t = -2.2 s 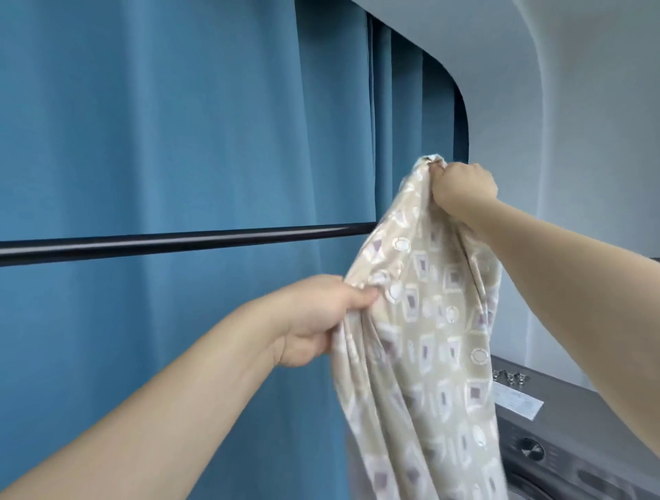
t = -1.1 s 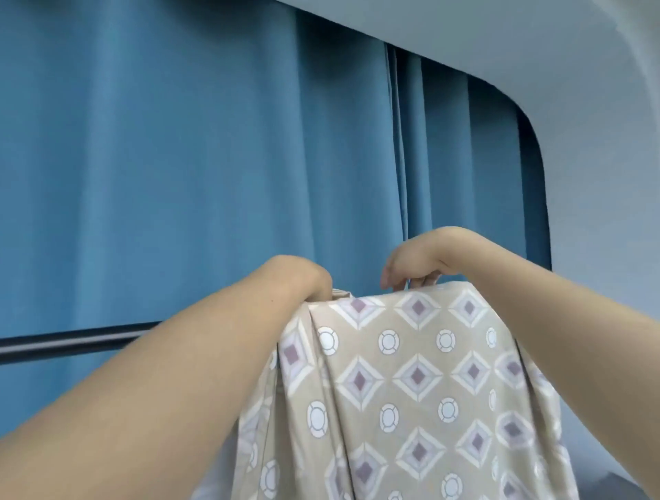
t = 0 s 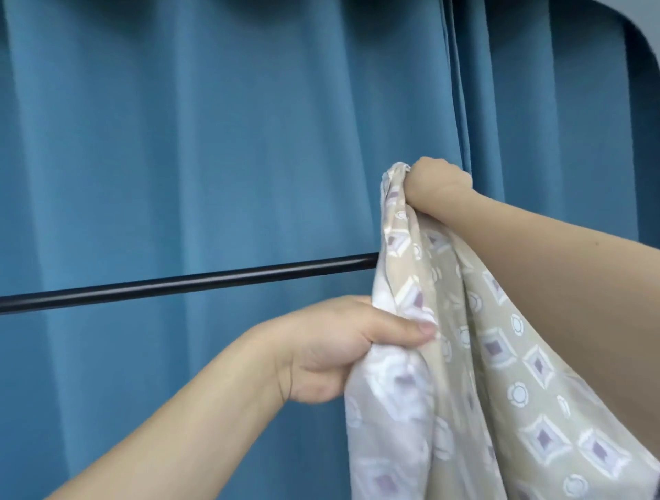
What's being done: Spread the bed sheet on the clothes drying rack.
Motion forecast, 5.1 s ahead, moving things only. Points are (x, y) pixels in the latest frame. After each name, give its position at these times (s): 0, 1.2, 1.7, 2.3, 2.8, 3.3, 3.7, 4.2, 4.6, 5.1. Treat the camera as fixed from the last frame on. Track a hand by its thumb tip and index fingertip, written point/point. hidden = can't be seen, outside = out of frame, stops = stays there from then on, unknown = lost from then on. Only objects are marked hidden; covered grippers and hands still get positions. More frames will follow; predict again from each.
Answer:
beige patterned bed sheet: (459, 371) (330, 332) (229, 306) (219, 339) (187, 370) (137, 373) (79, 393) (32, 401) outside outside
left hand: (435, 351)/(451, 347) (251, 329)/(284, 325) (144, 123)/(150, 132) (113, 212)/(151, 247) outside/(59, 402) (78, 244)/(88, 244) outside outside outside outside
right hand: (415, 180)/(416, 188) (301, 154)/(303, 145) (183, 178)/(191, 210) (220, 189)/(225, 209) (240, 228)/(251, 235) (43, 268)/(72, 288) (87, 262)/(99, 275) (72, 239)/(76, 238) (7, 249)/(32, 247) outside

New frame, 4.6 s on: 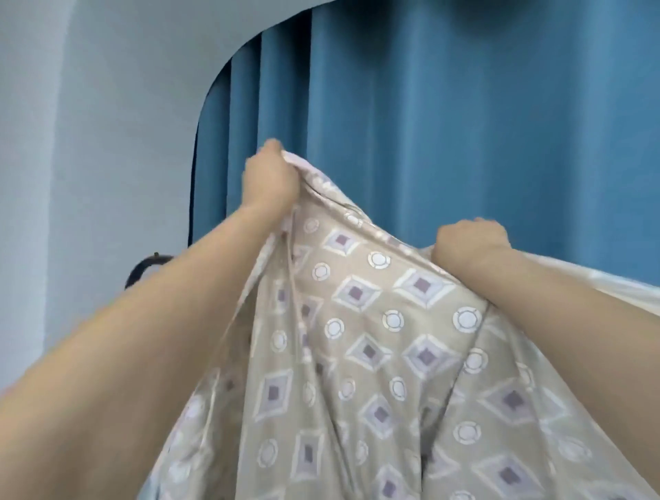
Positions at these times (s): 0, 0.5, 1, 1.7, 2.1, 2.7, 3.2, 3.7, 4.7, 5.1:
beige patterned bed sheet: (376, 361) (354, 377) (283, 389) (247, 357) (231, 330) (183, 354) (157, 372) (181, 322) (173, 359) (172, 355)
left hand: (270, 174)/(281, 171) (316, 299)/(309, 301) (233, 287)/(199, 297) (141, 228)/(157, 210) (196, 212)/(205, 209) (178, 244)/(178, 256) (107, 321)/(107, 338) (135, 162)/(148, 160) (130, 300)/(127, 320) (111, 263)/(120, 277)
right hand: (443, 244)/(448, 244) (326, 277)/(338, 305) (337, 261)/(332, 272) (325, 275)/(322, 282) (318, 265)/(322, 272) (186, 252)/(196, 270) (164, 238)/(178, 250) (176, 210)/(178, 229) (227, 279)/(230, 283) (223, 283)/(224, 289)

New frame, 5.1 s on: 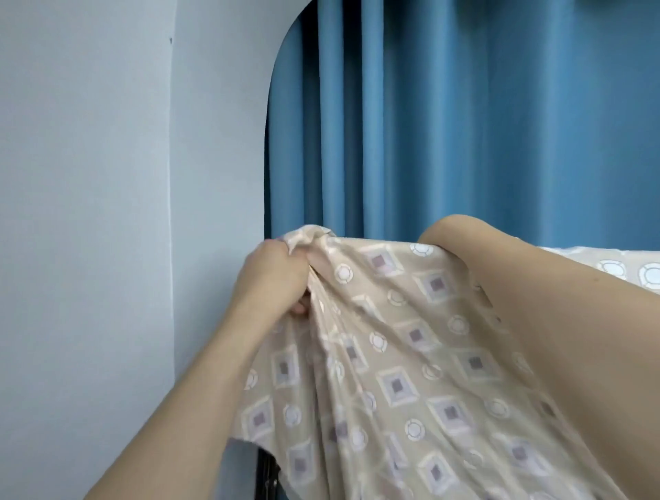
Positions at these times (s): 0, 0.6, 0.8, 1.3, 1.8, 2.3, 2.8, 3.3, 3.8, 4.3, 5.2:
beige patterned bed sheet: (423, 366) (451, 368) (467, 379) (500, 375) (536, 347) (507, 266) (492, 337) (556, 362) outside outside outside
left hand: (296, 254)/(304, 272) (303, 270)/(293, 277) (295, 283)/(288, 288) (416, 226)/(399, 241) (390, 178)/(386, 195) (389, 96)/(396, 98) (414, 274)/(402, 275) (554, 227)/(498, 266) outside outside outside
right hand: (428, 271)/(437, 277) (413, 204)/(432, 231) (447, 268)/(471, 271) (471, 221)/(509, 240) (548, 222)/(584, 235) (552, 110)/(549, 120) (558, 290)/(569, 294) (616, 206)/(626, 237) outside outside outside

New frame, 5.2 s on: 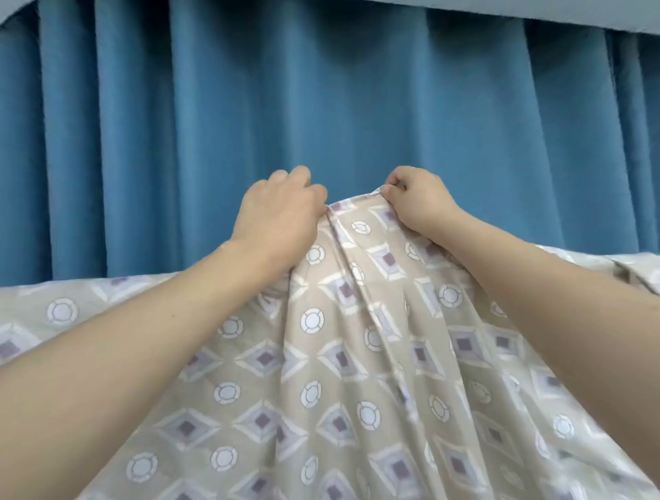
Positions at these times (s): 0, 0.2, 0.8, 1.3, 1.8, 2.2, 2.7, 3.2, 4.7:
beige patterned bed sheet: (351, 361) (347, 353) (351, 370) (378, 388) (438, 391) (478, 395) (473, 368) (445, 304) (615, 376)
left hand: (313, 199)/(305, 208) (294, 187)/(297, 192) (327, 298)/(310, 304) (327, 305)/(310, 310) (444, 312)/(409, 276) (468, 320)/(397, 279) (436, 228)/(406, 246) (373, 141)/(387, 133) (554, 256)/(570, 260)
right hand: (386, 184)/(385, 192) (379, 201)/(384, 209) (370, 274)/(380, 286) (424, 266)/(447, 302) (437, 259)/(455, 289) (500, 300)/(549, 275) (501, 221)/(501, 240) (488, 154)/(481, 161) (625, 282)/(622, 269)

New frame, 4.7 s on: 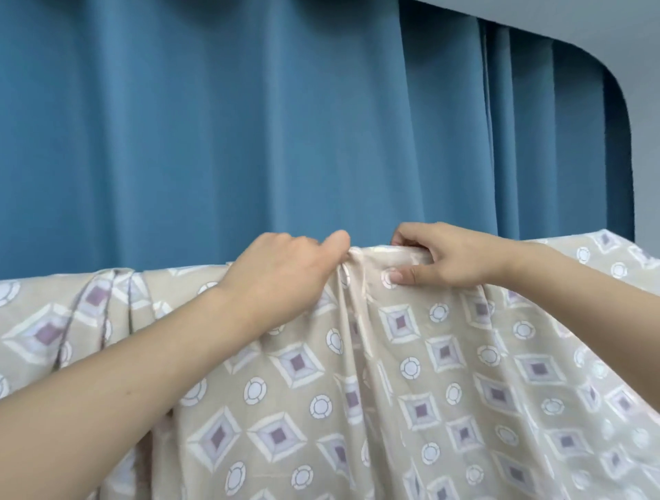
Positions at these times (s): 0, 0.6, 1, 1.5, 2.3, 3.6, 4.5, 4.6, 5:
beige patterned bed sheet: (361, 376) (364, 295) (368, 332) (426, 346) (516, 331) (531, 334) (557, 334) (553, 315) (537, 337)
left hand: (326, 249)/(320, 255) (260, 125)/(274, 122) (311, 221)/(305, 238) (448, 255)/(403, 262) (528, 218)/(506, 230) (522, 223)/(513, 235) (576, 208)/(588, 205) (552, 192)/(565, 182) (526, 250)/(524, 252)
right hand: (388, 276)/(400, 261) (394, 140)/(408, 159) (371, 241)/(373, 246) (438, 231)/(438, 247) (582, 247)/(610, 248) (604, 244)/(600, 261) outside outside (657, 252)/outside

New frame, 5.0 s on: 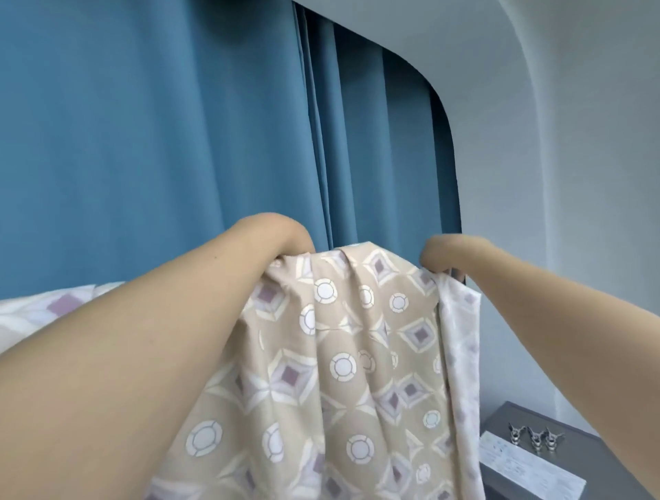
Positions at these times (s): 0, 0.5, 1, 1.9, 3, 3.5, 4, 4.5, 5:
beige patterned bed sheet: (309, 381) (156, 447) outside outside (255, 456) (230, 395) (328, 358) (358, 374) (268, 419)
left hand: (295, 269)/(287, 273) (206, 256)/(178, 253) outside outside (331, 298)/(333, 248) (346, 343)/(349, 321) (359, 156)/(362, 180) (366, 249)/(360, 266) (330, 254)/(296, 245)
right hand: (435, 262)/(436, 275) (267, 219)/(286, 246) (153, 278)/(190, 268) (194, 260)/(187, 276) (431, 336)/(453, 327) (428, 378)/(445, 390) (457, 183)/(436, 196) (441, 295)/(449, 304) (351, 221)/(373, 253)

